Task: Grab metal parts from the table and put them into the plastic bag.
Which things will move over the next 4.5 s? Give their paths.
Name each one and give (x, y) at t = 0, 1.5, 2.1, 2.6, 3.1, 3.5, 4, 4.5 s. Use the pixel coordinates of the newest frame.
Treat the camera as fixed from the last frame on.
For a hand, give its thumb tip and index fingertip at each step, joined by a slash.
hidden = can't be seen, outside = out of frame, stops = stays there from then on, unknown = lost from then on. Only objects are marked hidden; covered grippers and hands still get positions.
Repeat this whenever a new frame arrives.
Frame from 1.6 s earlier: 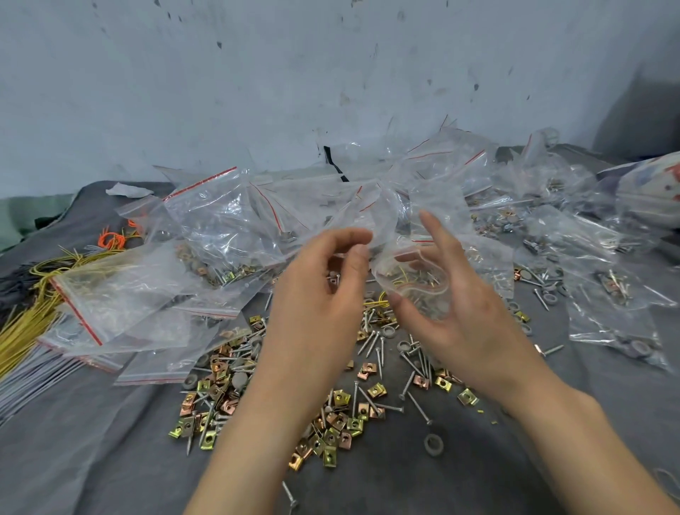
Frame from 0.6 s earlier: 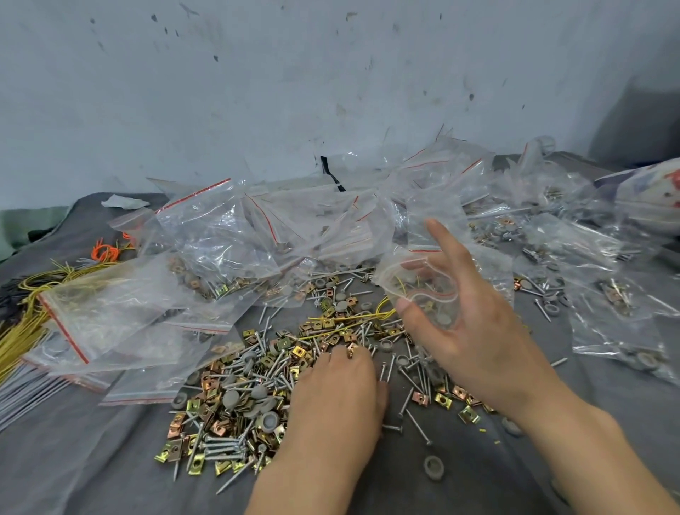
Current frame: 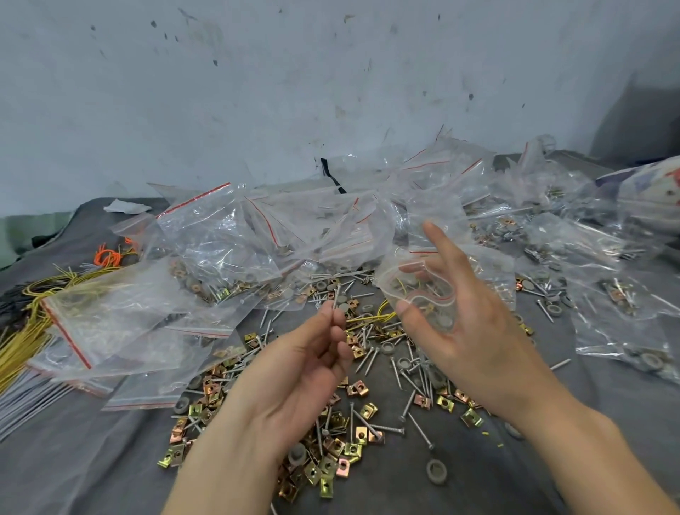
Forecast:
open clear zip bag: (422, 296) (423, 304) (474, 284) (439, 288) (435, 293) (430, 294) stops
small silver screw: hidden hidden hidden hidden hidden (328, 297) (385, 276) hidden
left hand: (339, 310)/(348, 307) (401, 267)/(386, 225) (379, 352)/(363, 339) (363, 352)/(363, 341) (323, 298)/(331, 297) (320, 298)/(332, 290) (373, 259)/(394, 260) (364, 304)/(372, 297)
right hand: (403, 310)/(427, 223) (387, 319)/(414, 231) (456, 265)/(494, 197) (417, 305)/(448, 217) (411, 308)/(434, 223) (408, 310)/(431, 224) (403, 315)/(420, 231) (406, 309)/(425, 227)

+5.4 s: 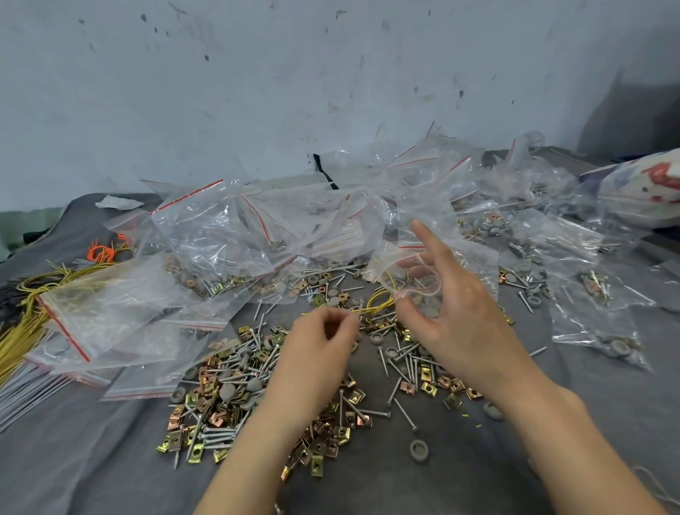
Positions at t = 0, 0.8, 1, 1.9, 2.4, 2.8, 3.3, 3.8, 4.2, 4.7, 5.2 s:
open clear zip bag: (415, 285) (413, 284) (412, 286) (415, 288) (416, 288) (420, 286) (420, 287) (413, 291) (409, 291) (406, 294) (398, 295)
left hand: (356, 311)/(362, 322) (337, 296)/(338, 280) (336, 272)/(347, 262) (328, 330)/(327, 313) (322, 325)/(328, 315) (298, 305)/(309, 300) (323, 314)/(321, 309) (320, 309)/(318, 315) (316, 325)/(329, 310) (315, 301)/(328, 284) (331, 274)/(337, 270)
right hand: (397, 297)/(413, 221) (396, 296)/(414, 222) (394, 300)/(412, 222) (396, 308)/(417, 224) (395, 305)/(417, 224) (401, 303)/(421, 222) (399, 303)/(421, 223) (396, 305)/(416, 226) (394, 305)/(411, 226) (392, 307)/(407, 228) (385, 312)/(399, 235)

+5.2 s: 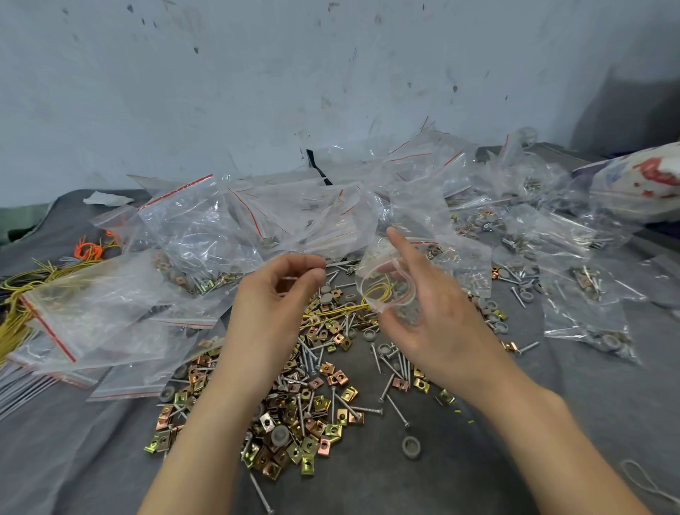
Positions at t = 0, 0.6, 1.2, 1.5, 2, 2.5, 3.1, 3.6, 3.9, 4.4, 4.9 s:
open clear zip bag: (390, 291) (391, 288) (408, 277) (417, 268) (439, 265) (446, 273) (455, 273) (519, 247) (523, 244) (525, 247) (512, 250)
coiled yellow wire: (356, 307) (356, 307) (356, 307) (356, 307) (356, 307) (379, 331) (386, 332) (386, 332) (386, 332) (354, 374) (355, 386)
left hand: (322, 270)/(328, 266) (352, 252)/(357, 240) (301, 291)/(305, 279) (305, 266)/(302, 254) (383, 264)/(386, 262) (368, 315)/(373, 309) (340, 302)/(340, 294) (419, 263)/(423, 251) (463, 283)/(452, 263) (390, 316)/(387, 292) (351, 310)/(355, 296)
right hand: (377, 309)/(391, 230) (376, 305)/(392, 226) (386, 291)/(408, 212) (393, 276)/(422, 202) (418, 266)/(445, 193) (426, 271)/(454, 199) (438, 265)/(473, 194) (508, 235)/(557, 171) (517, 229)/(565, 168) (516, 237)/(563, 173) (497, 242)/(542, 176)

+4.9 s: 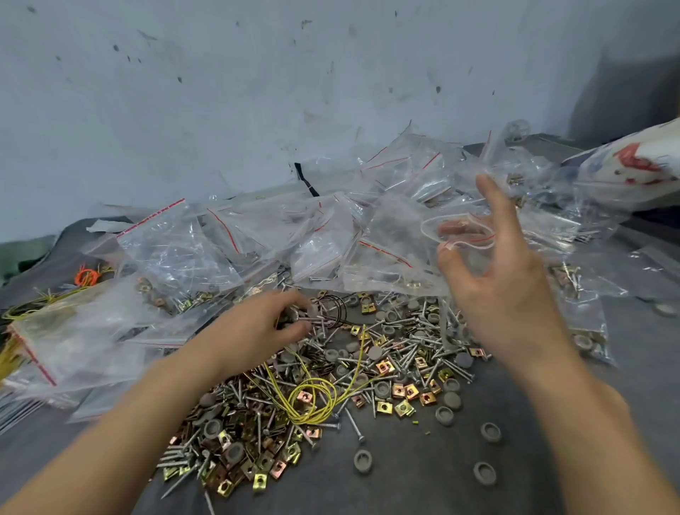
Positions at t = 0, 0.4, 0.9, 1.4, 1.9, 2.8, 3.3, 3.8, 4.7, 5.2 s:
open clear zip bag: (455, 255) (386, 272) (347, 276) (319, 291) (307, 299) (336, 286) (333, 289) (315, 296) (307, 301) (316, 298)
coiled yellow wire: (310, 397) (310, 397) (310, 397) (310, 397) (310, 397) (304, 405) (127, 302) (75, 353) stops
left hand: (312, 322)/(318, 308) (271, 321)/(280, 290) (251, 303)/(256, 296) (238, 254)/(232, 244) (254, 260)/(263, 248) (307, 385)/(311, 383) (146, 294)/(158, 290) (261, 379)/(254, 381) (232, 287)/(240, 288) (286, 277)/(297, 257)
right hand: (441, 247)/(476, 178) (374, 273)/(399, 196) (339, 281)/(352, 208) (308, 304)/(313, 231) (290, 312)/(296, 233) (323, 294)/(335, 216) (318, 297)/(331, 221) (301, 305)/(309, 231) (292, 313)/(300, 233) (294, 313)/(309, 233)

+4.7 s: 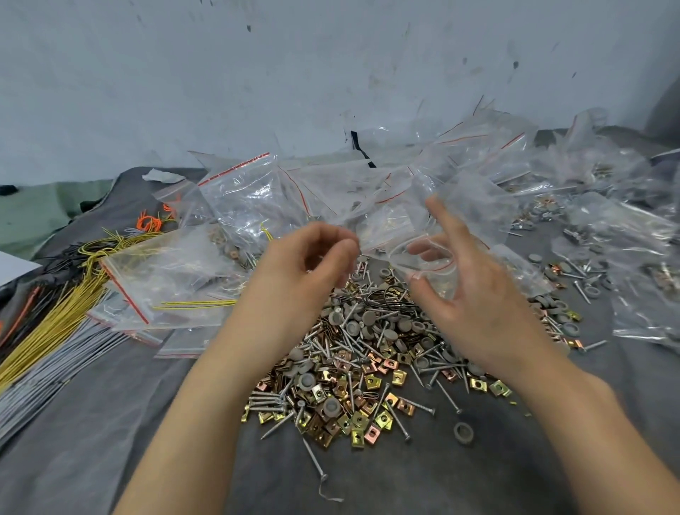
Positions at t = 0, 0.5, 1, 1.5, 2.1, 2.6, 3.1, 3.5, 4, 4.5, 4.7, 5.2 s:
open clear zip bag: (426, 268) (433, 267) (457, 262) (422, 273) (421, 272) (415, 284) (417, 293) (419, 295) (453, 284) (427, 299) (434, 295) (442, 288)
brass clip nut: hidden hidden hidden hidden hidden hidden (377, 288) (386, 287) (414, 263) (387, 291) (394, 283) (401, 277)
left hand: (352, 244)/(361, 246) (408, 241)/(423, 221) (322, 286)/(321, 283) (294, 319)/(303, 313) (302, 323)/(301, 312) (327, 297)/(326, 296) (375, 295)/(381, 286) (380, 284)/(383, 287) (341, 265)/(348, 254) (393, 246)/(402, 234) (401, 245)/(413, 235) (397, 245)/(411, 235)
right hand: (407, 278)/(428, 197) (408, 279)/(433, 198) (435, 260)/(469, 188) (403, 284)/(423, 205) (404, 282)/(423, 203) (397, 291)/(376, 251) (383, 291)/(376, 276) (389, 291)/(386, 283) (421, 262)/(420, 262) (390, 298)/(385, 287) (397, 290)/(394, 282) (407, 282)/(403, 275)

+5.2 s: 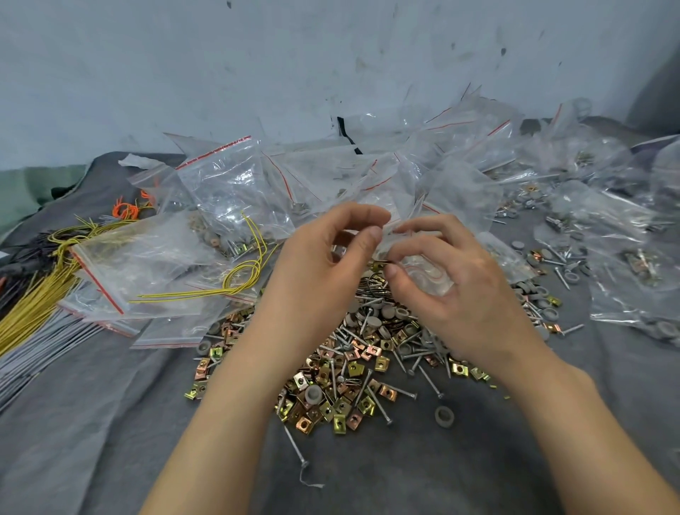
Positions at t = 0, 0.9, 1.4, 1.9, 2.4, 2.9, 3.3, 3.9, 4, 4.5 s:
open clear zip bag: (424, 273) (416, 265) (415, 263) (418, 263) (423, 261) (425, 259) (422, 259) (426, 259) (422, 262) (406, 280)
brass clip nut: (384, 262) (368, 230) (371, 226) hidden hidden hidden hidden hidden hidden hidden
left hand: (379, 228)/(393, 219) (366, 230)/(379, 222) (369, 226)/(380, 217) (381, 226)/(393, 210) (374, 353)/(388, 331) (385, 348)/(380, 332) (389, 343)/(381, 332) (374, 308)/(383, 301) (368, 296)/(377, 289) (370, 266)/(378, 266)
right hand: (389, 267)/(385, 260) (383, 288)/(416, 188) (387, 287)/(423, 193) (387, 286)/(422, 191) (396, 279)/(428, 188) (400, 279)/(428, 189) (398, 279)/(425, 189) (403, 277)/(427, 189) (406, 277)/(409, 204) (380, 292)/(379, 260)

